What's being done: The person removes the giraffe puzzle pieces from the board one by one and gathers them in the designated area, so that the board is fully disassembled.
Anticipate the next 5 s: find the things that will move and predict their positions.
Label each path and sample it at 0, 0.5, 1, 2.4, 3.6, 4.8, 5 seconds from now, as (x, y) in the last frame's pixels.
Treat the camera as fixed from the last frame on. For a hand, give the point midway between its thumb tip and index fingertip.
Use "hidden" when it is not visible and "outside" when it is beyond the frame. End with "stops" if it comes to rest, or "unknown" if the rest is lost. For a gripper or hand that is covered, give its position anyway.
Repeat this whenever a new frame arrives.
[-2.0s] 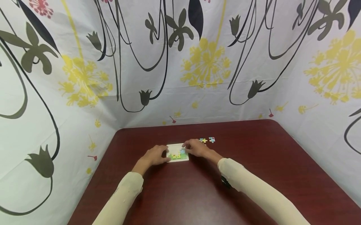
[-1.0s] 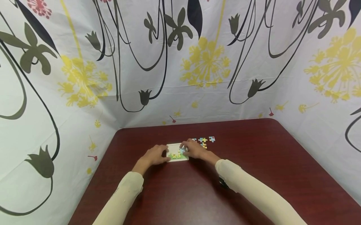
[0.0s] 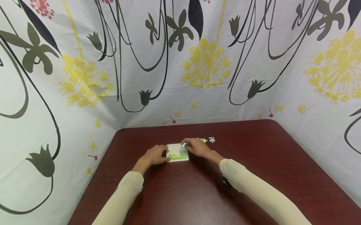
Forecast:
light blue puzzle piece: (184, 149) (192, 145) (201, 142) (212, 147) stops
right hand: (186, 146) (196, 143) (204, 139) (215, 143) (216, 142) (194, 147) (190, 149)

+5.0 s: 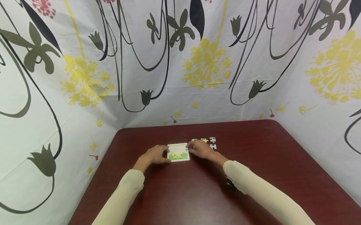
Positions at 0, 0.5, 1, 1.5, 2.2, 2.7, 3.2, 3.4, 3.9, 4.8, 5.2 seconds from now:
green corner puzzle piece: (171, 157) (171, 157) (171, 157) (171, 157) (171, 156) (171, 156) (172, 156) (176, 154) (187, 151) (196, 152) (197, 154)
right hand: (191, 149) (184, 151) (178, 152) (175, 155) (176, 154) (175, 153) (176, 152) (180, 149) (191, 147) (201, 149) (201, 150)

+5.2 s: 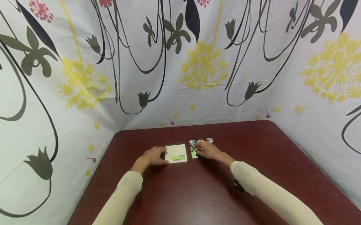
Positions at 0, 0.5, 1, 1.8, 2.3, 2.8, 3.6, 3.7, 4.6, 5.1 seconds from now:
yellow and green giraffe puzzle piece: (175, 157) (175, 157) (175, 157) (175, 157) (176, 158) (176, 157) (177, 157) (179, 156) (196, 150) (203, 152)
right hand: (198, 151) (198, 152) (195, 152) (183, 155) (182, 159) (182, 157) (182, 155) (183, 154) (203, 149) (209, 150)

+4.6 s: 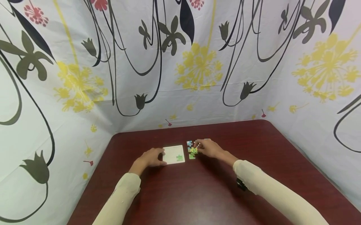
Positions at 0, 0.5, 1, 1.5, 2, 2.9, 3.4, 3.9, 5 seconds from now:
yellow and green giraffe puzzle piece: (193, 151) (200, 152) (201, 154) stops
green corner puzzle piece: (180, 158) (180, 158) (180, 158) (180, 158) (180, 158) (180, 158) (179, 158) (179, 157) (195, 150)
right hand: (199, 149) (205, 150) (206, 153) (206, 153) (200, 153) (185, 155) (182, 158) (182, 158) (198, 149)

